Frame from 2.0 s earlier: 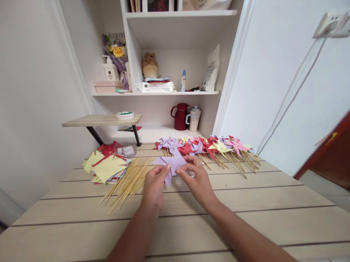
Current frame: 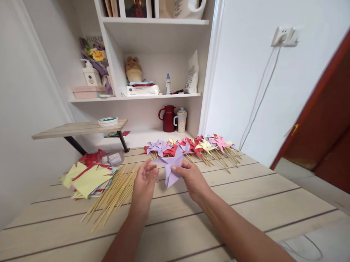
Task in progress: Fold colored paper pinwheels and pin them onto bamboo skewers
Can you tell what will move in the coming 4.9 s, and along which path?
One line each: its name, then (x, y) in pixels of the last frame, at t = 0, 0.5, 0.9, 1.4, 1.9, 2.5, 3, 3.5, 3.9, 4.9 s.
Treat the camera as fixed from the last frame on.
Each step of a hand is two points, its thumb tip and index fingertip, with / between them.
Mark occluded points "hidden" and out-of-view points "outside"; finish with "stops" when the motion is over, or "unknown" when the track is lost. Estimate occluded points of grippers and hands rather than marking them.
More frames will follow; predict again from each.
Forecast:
purple paper pinwheel: (170, 164) (167, 171) (157, 170) (154, 171) (156, 170) (158, 169) (159, 169) (155, 168) (163, 169) (166, 169)
left hand: (158, 167)/(150, 159) (167, 172)/(165, 174) (158, 170)/(157, 174) (153, 169)/(152, 170) (157, 170)/(157, 174) (159, 171)/(158, 174) (161, 171)/(159, 174) (157, 169)/(157, 172) (162, 171)/(162, 175) (167, 173)/(166, 175)
right hand: (171, 167)/(171, 167) (166, 174)/(168, 175) (169, 169)/(167, 163) (162, 180)/(160, 176) (164, 176)/(164, 178) (165, 174)/(168, 178) (165, 174)/(168, 179) (168, 169)/(169, 167) (164, 177)/(165, 167) (168, 173)/(172, 179)

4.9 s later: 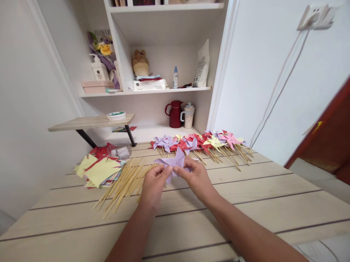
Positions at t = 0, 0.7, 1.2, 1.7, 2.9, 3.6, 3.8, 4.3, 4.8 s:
purple paper pinwheel: (173, 163) (174, 163) (175, 163) (176, 168) (171, 165) (171, 164) (168, 162) (142, 159) (144, 158)
left hand: (174, 167)/(173, 169) (175, 168)/(173, 168) (167, 166)/(154, 151) (173, 175)/(175, 168) (168, 168)/(172, 169) (167, 166)/(168, 168) (164, 164)/(165, 166) (144, 162)/(141, 172) (146, 162)/(142, 173)
right hand: (175, 167)/(179, 174) (175, 167)/(179, 173) (178, 165)/(183, 171) (179, 170)/(182, 173) (191, 154)/(191, 152) (196, 154)/(196, 158) (184, 165)/(183, 169) (169, 176)/(165, 173) (168, 176)/(164, 175)

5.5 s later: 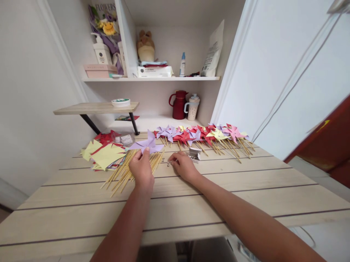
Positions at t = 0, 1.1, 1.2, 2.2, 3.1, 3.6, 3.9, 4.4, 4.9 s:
purple paper pinwheel: (148, 145) (152, 147) (152, 147) (155, 148) (157, 149) (159, 149) (160, 150) (161, 151) (163, 150)
left hand: (150, 148)/(148, 157) (154, 150)/(152, 152) (154, 150)/(152, 150) (157, 150)/(156, 150) (160, 150)/(157, 150) (164, 151)/(160, 151) (163, 152)/(160, 153) (162, 153)/(160, 152) (166, 152)/(164, 151)
right hand: (174, 163)/(170, 162) (170, 167)/(168, 169) (173, 170)/(171, 173) (179, 170)/(178, 172) (181, 168)/(180, 172) (180, 172)/(179, 173) (179, 166)/(179, 170) (182, 167)/(182, 170) (186, 178)/(185, 176)

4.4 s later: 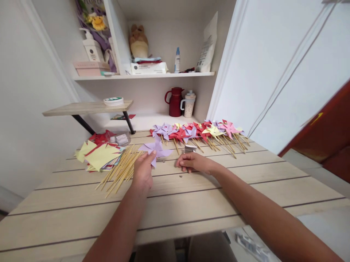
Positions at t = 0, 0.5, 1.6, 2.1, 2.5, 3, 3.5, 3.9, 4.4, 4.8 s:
small metal thumbtack: (180, 175) (181, 176) (179, 186) (180, 186) (180, 184) hidden hidden hidden hidden hidden
right hand: (177, 165)/(178, 169) (181, 176)/(180, 174) (180, 172)/(178, 174) (180, 185)/(180, 185) (182, 184)/(178, 185) (182, 184)/(174, 189) (183, 192)/(178, 191) (184, 190)/(181, 190) (185, 174)/(181, 180) (187, 168)/(179, 169)

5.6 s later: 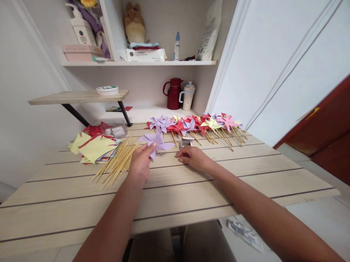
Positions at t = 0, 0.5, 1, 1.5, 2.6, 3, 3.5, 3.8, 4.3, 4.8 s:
right hand: (181, 159)/(177, 158) (179, 157)/(173, 156) (179, 158)/(174, 156) (179, 159)/(175, 158) (183, 158)/(178, 159) (182, 158)/(178, 158) (183, 158)/(180, 159) (183, 159)/(180, 160) (186, 145)/(187, 146) (166, 146)/(167, 148)

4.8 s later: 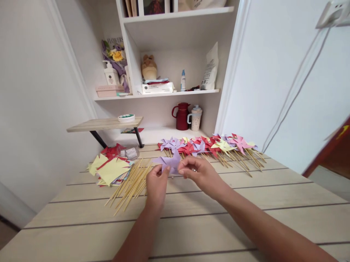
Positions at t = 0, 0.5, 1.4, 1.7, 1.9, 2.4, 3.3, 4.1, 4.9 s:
purple paper pinwheel: (170, 163) (173, 165) (162, 164) (163, 164) (165, 163) (175, 167) (182, 171) (182, 173) (185, 173)
left hand: (172, 168)/(170, 172) (173, 169)/(170, 169) (164, 167)/(159, 167) (165, 167)/(160, 167) (167, 166)/(162, 167) (175, 169)/(173, 170) (182, 174)/(179, 174) (185, 175)/(180, 179) (187, 177)/(184, 174)
right hand: (180, 171)/(182, 173) (183, 172)/(183, 173) (191, 185)/(188, 187) (191, 181)/(187, 183) (191, 170)/(189, 172) (192, 166)/(188, 162) (186, 169)/(187, 172) (184, 171)/(188, 174) (186, 171)/(189, 163)

